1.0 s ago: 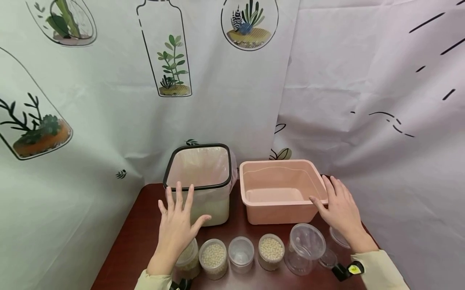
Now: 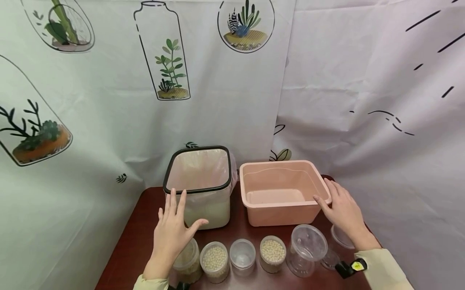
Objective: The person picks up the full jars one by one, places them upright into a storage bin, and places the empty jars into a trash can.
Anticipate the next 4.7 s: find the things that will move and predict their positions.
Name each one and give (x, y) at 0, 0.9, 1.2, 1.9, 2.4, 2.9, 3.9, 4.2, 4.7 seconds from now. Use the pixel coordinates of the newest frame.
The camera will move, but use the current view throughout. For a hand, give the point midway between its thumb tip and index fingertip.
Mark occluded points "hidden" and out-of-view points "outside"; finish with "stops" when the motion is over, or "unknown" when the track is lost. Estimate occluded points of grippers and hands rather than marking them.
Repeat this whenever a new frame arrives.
clear lidded jar of rice: (188, 263) (188, 263) (188, 263) (188, 263) (190, 256) (190, 255) (185, 244) (186, 241) (189, 232)
left hand: (191, 209) (185, 222) (182, 226) (185, 241) (187, 250) (185, 254) (178, 242) (180, 238) (183, 230)
right hand: (320, 190) (329, 194) (329, 195) (329, 196) (327, 196) stops

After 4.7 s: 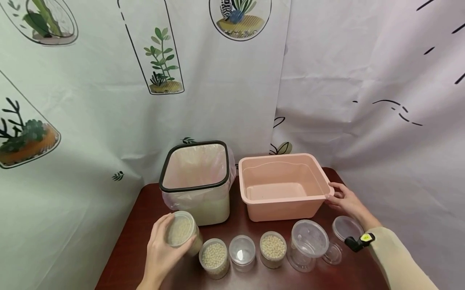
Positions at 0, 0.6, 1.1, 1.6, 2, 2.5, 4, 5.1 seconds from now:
clear lidded jar of rice: (184, 234) (196, 223) (212, 212) (229, 204) (238, 197) (247, 189) (260, 177) (266, 186)
left hand: (178, 231) (192, 220) (210, 210) (228, 201) (238, 194) (247, 186) (259, 173) (265, 184)

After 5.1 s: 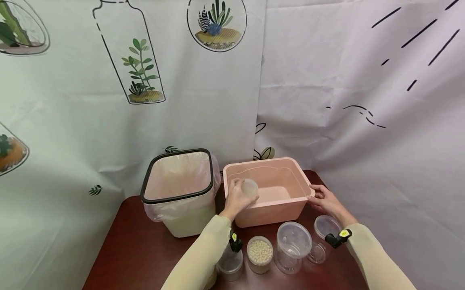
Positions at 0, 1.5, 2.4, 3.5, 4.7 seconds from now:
left hand: (248, 189) (250, 195) (242, 189) (227, 200) (210, 231)

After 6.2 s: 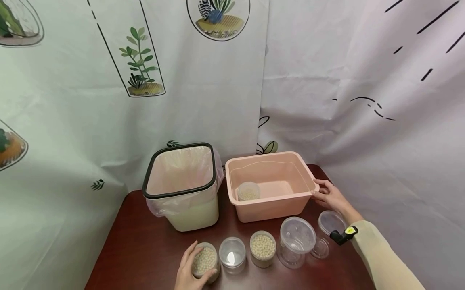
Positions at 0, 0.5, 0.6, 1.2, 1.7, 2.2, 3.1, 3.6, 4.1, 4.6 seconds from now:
clear lidded jar of soybeans: (206, 263) (205, 262) (205, 261) (203, 260) (203, 255) (202, 249) (203, 239) (207, 232) (215, 218) (229, 205)
left hand: (205, 263) (206, 264) (206, 264) (203, 261) (202, 256) (200, 249) (201, 240) (203, 234) (211, 220) (225, 208)

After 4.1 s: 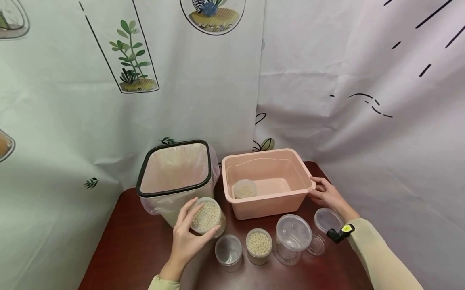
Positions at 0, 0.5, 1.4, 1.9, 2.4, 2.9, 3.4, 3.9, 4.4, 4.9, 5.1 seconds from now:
clear lidded jar of soybeans: (208, 218) (222, 205) (234, 190) (242, 181) (251, 179) (257, 176) (265, 176) (270, 178) (272, 180) stops
left hand: (206, 219) (220, 207) (235, 192) (242, 181) (252, 178) (257, 175) (265, 176) (271, 181) (273, 181) (276, 185) (276, 184)

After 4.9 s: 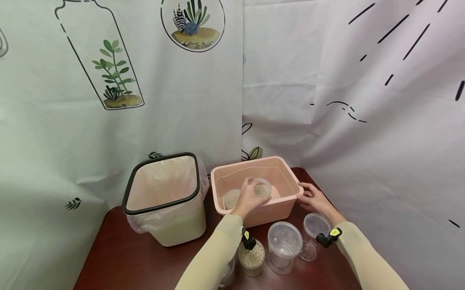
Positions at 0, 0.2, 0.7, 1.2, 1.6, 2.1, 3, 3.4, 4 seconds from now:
left hand: (264, 192) (264, 191) (265, 195) (262, 197) (261, 191) (259, 190) (253, 197) (253, 205) (254, 224)

